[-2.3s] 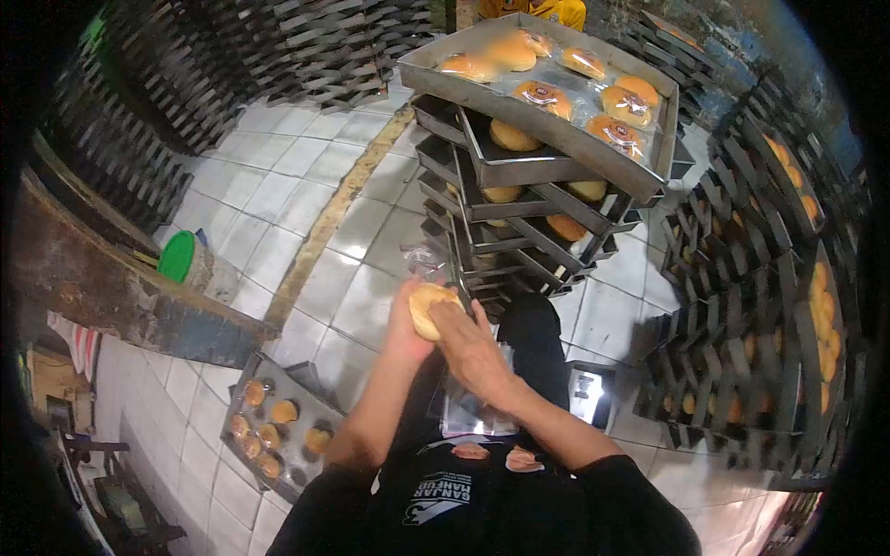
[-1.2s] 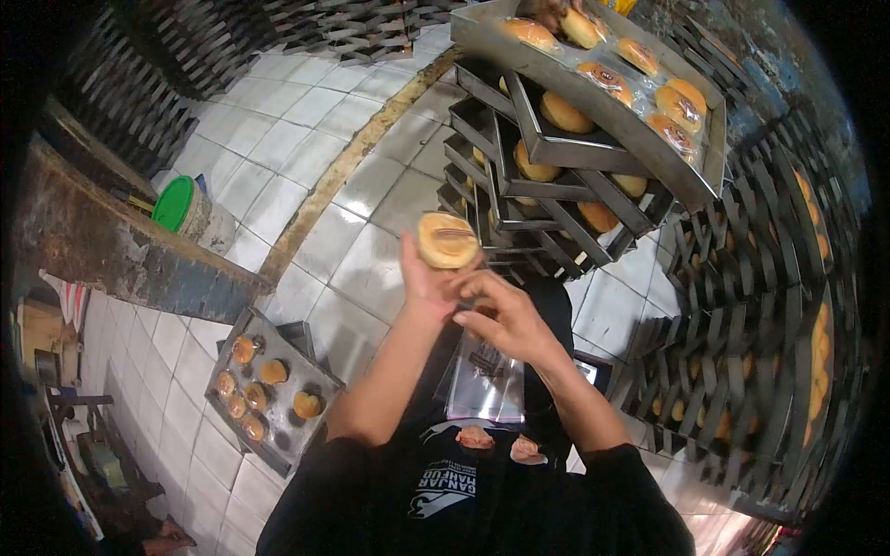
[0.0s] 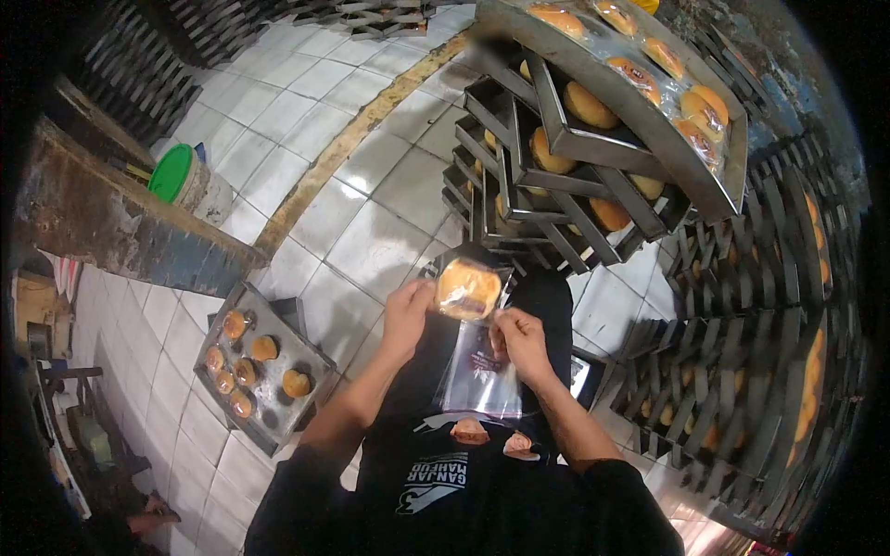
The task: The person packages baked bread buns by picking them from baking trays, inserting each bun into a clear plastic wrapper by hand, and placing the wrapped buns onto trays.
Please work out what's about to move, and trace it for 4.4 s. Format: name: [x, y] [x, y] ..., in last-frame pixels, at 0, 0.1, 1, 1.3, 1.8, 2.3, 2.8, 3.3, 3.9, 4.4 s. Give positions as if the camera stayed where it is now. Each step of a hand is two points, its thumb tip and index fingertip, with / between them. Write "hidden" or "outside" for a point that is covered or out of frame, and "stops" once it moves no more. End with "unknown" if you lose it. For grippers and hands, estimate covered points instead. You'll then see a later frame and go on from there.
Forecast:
round golden bun: [467, 289] [490, 279] [638, 40] stops
clear plastic wrapper: [467, 286] [490, 277] [638, 39] stops
round golden bun: [709, 101] [709, 101] [709, 101] [709, 101] [722, 40] [520, 268] [446, 271] [466, 231] [445, 236] [456, 284]
clear plastic wrapper: hidden hidden [502, 342] [459, 241] [452, 221] [492, 231] [430, 228] [465, 228] [447, 252] [456, 283]
left hand: [432, 286]/[440, 293] [447, 272]/[455, 275] [485, 330]/[490, 329] [447, 264]/[457, 270] [445, 237]/[457, 241] [487, 223]/[508, 228] [413, 231]/[446, 223] [462, 233]/[481, 222] [401, 222]/[449, 214] [425, 256]/[459, 258]
right hand: [498, 313]/[495, 324] [511, 306]/[508, 297] [631, 287]/[634, 258] [713, 76]/[727, 101] [710, 49]/[710, 40] [534, 291]/[537, 265] [465, 309]/[450, 275] [480, 276]/[472, 247] [461, 312]/[473, 316] [488, 300]/[494, 286]

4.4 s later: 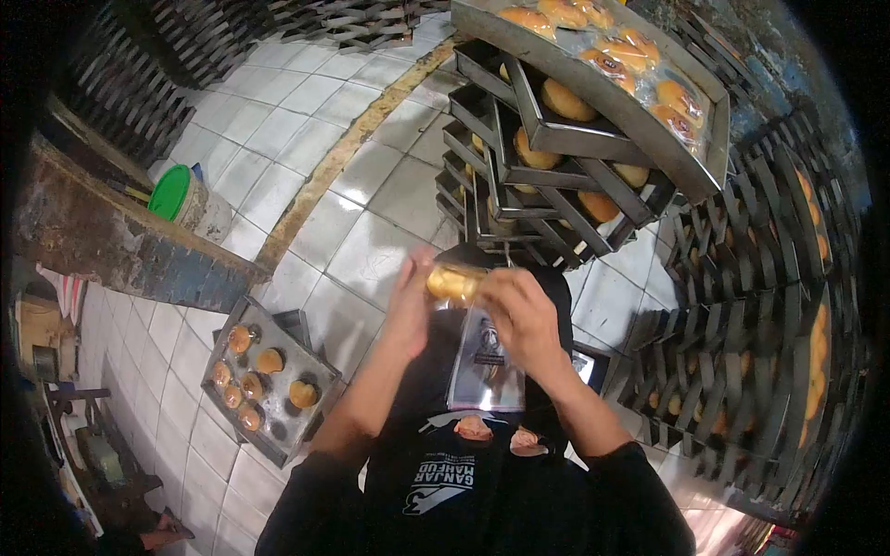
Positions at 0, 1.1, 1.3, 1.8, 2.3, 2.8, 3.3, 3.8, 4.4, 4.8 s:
round golden bun: [455, 284] [463, 284] [562, 200] [732, 94] hidden hidden hidden hidden hidden hidden
clear plastic wrapper: [455, 284] [463, 283] [563, 203] [732, 94] hidden hidden hidden hidden hidden hidden
round golden bun: [567, 100] [567, 100] [567, 100] [567, 100] [567, 100] [567, 100] [610, 135] [471, 269] [465, 230] [444, 238]
clear plastic wrapper: hidden hidden hidden [495, 363] [489, 360] [472, 253] [452, 209] [466, 221] [468, 239] [450, 257]
left hand: [423, 259]/[456, 259] [425, 283]/[431, 285] [448, 245]/[458, 247] [469, 345]/[466, 335] [482, 387]/[493, 374] [462, 272]/[470, 284] [436, 217]/[447, 219] [459, 233]/[486, 238] [427, 221]/[474, 211] [401, 226]/[445, 217]
right hand: [486, 297]/[492, 282] [496, 296]/[485, 310] [604, 243]/[598, 241] [548, 337]/[551, 309] [543, 400]/[539, 374] [588, 62]/[602, 74] [583, 167]/[609, 125] [487, 309]/[488, 276] [487, 302]/[480, 280] [472, 324]/[489, 330]

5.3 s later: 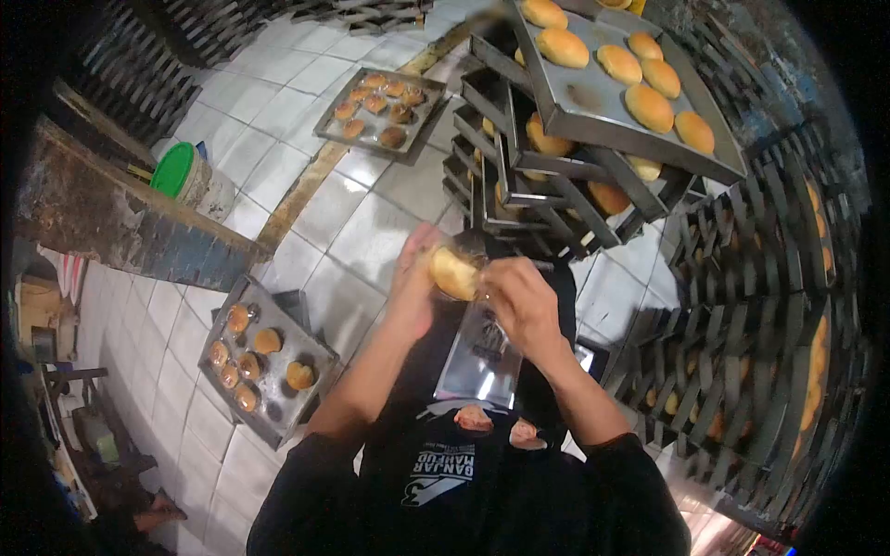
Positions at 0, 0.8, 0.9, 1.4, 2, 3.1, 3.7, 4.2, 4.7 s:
round golden bun: [453, 272] [467, 273] [486, 267] [588, 89] stops
clear plastic wrapper: [456, 271] [467, 272] [486, 266] [588, 88] stops
round golden bun: [648, 107] [648, 107] [648, 107] [648, 107] [648, 107] [535, 273] [449, 250] [455, 215] [438, 222]
clear plastic wrapper: hidden hidden hidden [488, 348] [475, 246] [449, 198] [438, 204] [458, 225] [444, 233]
left hand: [429, 241]/[458, 241] [430, 277]/[435, 288] [443, 262]/[450, 267] [472, 340]/[481, 318] [465, 264]/[472, 271] [459, 189]/[456, 200] [435, 218]/[463, 217] [426, 199]/[463, 194] [405, 210]/[438, 201]
right hand: [488, 287]/[492, 274] [502, 293]/[499, 303] [515, 282]/[511, 277] [570, 286]/[589, 252] [666, 89]/[667, 100] [546, 282]/[544, 250] [459, 302]/[452, 263] [475, 281]/[470, 264] [474, 357]/[502, 350]

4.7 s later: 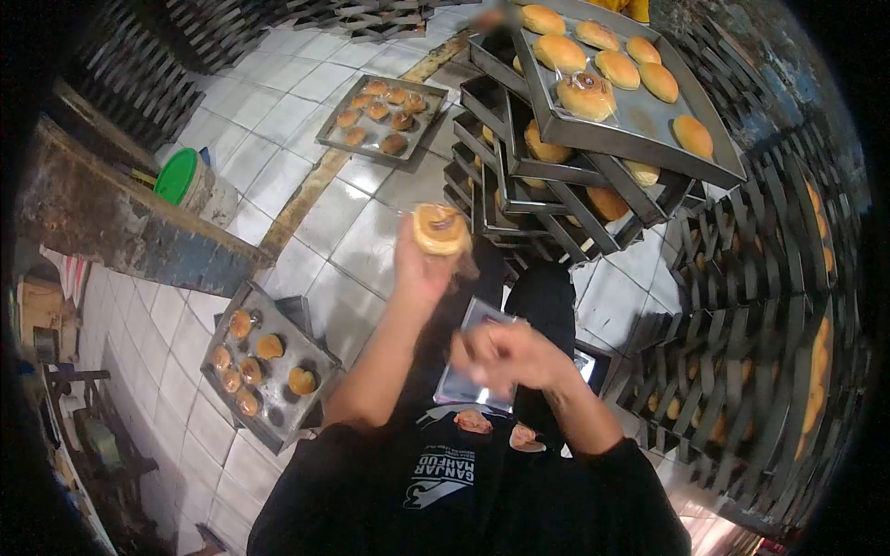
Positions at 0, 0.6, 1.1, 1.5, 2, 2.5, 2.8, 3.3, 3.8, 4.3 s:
round golden bun: [438, 229] [473, 273] [473, 299] [473, 292] [472, 268] [597, 182] [644, 115] stops
clear plastic wrapper: [444, 240] [475, 266] [474, 281] [474, 274] [475, 258] [597, 185] [644, 115] stops
round golden bun: [691, 135] [691, 135] [691, 135] [691, 135] [691, 135] [691, 135] [691, 135] [696, 136] [710, 111] [505, 258]
clear plastic wrapper: hidden hidden hidden hidden hidden hidden [493, 353] [496, 258] [465, 217] [507, 222]
left hand: [404, 218]/[437, 209] [452, 235]/[463, 236] [434, 220]/[447, 234] [428, 233]/[441, 246] [429, 243]/[435, 255] [492, 235]/[500, 215] [471, 343]/[484, 321] [480, 295]/[486, 293] [451, 226]/[463, 233] [482, 227]/[505, 231]
right hand: [471, 363]/[499, 356] [499, 249]/[499, 251] [510, 222]/[514, 251] [520, 235]/[521, 263] [519, 235]/[521, 261] [640, 231]/[647, 238] [561, 320]/[577, 290] [695, 112]/[702, 115] [695, 120]/[703, 105] [510, 291]/[516, 268]

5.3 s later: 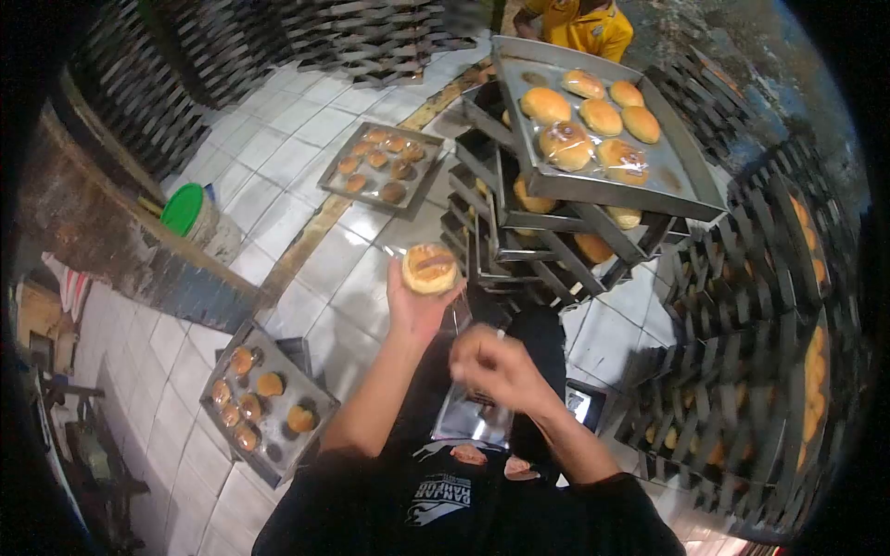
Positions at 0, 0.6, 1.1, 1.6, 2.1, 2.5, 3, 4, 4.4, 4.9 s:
round golden bun: [430, 268] [465, 323] [471, 303] [596, 241] [601, 120] stops
clear plastic wrapper: [432, 279] [467, 315] [471, 302] [594, 240] [601, 120] stops
round golden bun: [545, 106] [545, 106] [545, 106] [545, 106] [545, 106] [545, 106] [431, 85] [376, 324] [387, 314] [389, 280]
clear plastic wrapper: hidden hidden hidden hidden [484, 392] [424, 318] [388, 307] [369, 300] [388, 291] [399, 292]
left hand: [400, 255]/[437, 247] [437, 289]/[451, 284] [428, 287]/[431, 297] [496, 290]/[494, 266] [472, 392]/[488, 378] [425, 333]/[434, 338] [365, 310]/[377, 305] [346, 301]/[380, 295] [361, 304]/[387, 287] [341, 272]/[379, 260]
right hand: [458, 397]/[463, 388] [493, 320]/[498, 308] [511, 280]/[513, 307] [606, 281]/[633, 249] [519, 394]/[520, 376] [530, 72]/[537, 82] [430, 108]/[451, 81] [406, 351]/[381, 328] [406, 343]/[380, 306] [400, 416]/[410, 410]

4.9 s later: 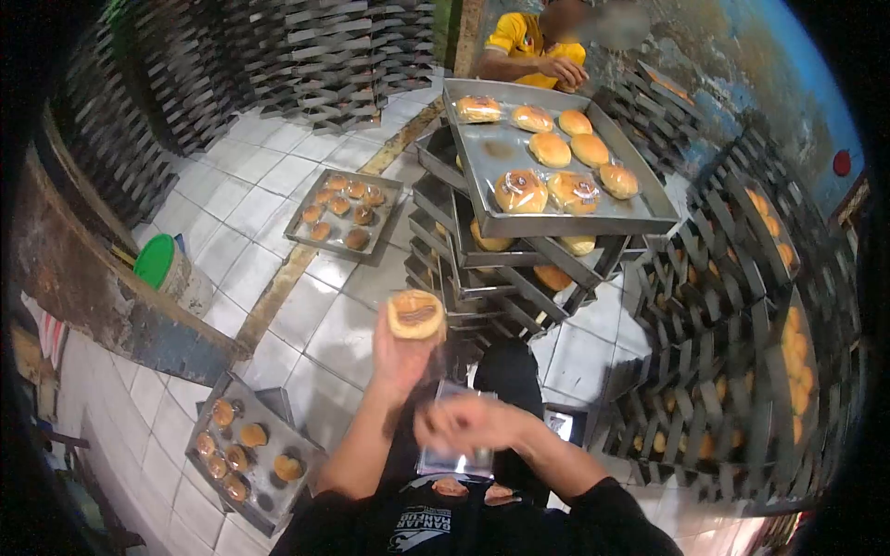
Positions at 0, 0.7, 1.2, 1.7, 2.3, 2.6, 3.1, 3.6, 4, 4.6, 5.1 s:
round golden bun: [414, 314] [447, 379] [460, 362] [488, 127] stops
clear plastic wrapper: [419, 327] [446, 369] [460, 361] [488, 126] stops
round golden bun: [549, 149] [549, 149] [549, 149] [549, 149] [549, 149] [547, 148] [457, 336] [417, 350] [428, 311] [411, 326] [437, 366]
clear plastic wrapper: hidden hidden hidden [462, 422] [425, 339] [424, 340] [411, 299] [404, 313] [429, 311] [415, 337] [436, 357]
left hand: [378, 302]/[414, 294] [409, 322]/[417, 330] [419, 353]/[429, 359] [447, 416]/[453, 395] [419, 353]/[425, 359] [417, 352]/[423, 353] [401, 297]/[410, 299] [403, 330]/[425, 323] [407, 310]/[433, 298] [365, 313]/[396, 305] [411, 334]/[426, 331]
right hand: [436, 435]/[444, 430] [462, 327]/[469, 337] [480, 374]/[474, 364] [515, 352]/[522, 322] [567, 124]/[568, 143] [536, 137]/[555, 131] [466, 342]/[470, 310] [434, 384]/[423, 356] [445, 352]/[432, 328] [438, 423]/[456, 415] [465, 330]/[466, 337]

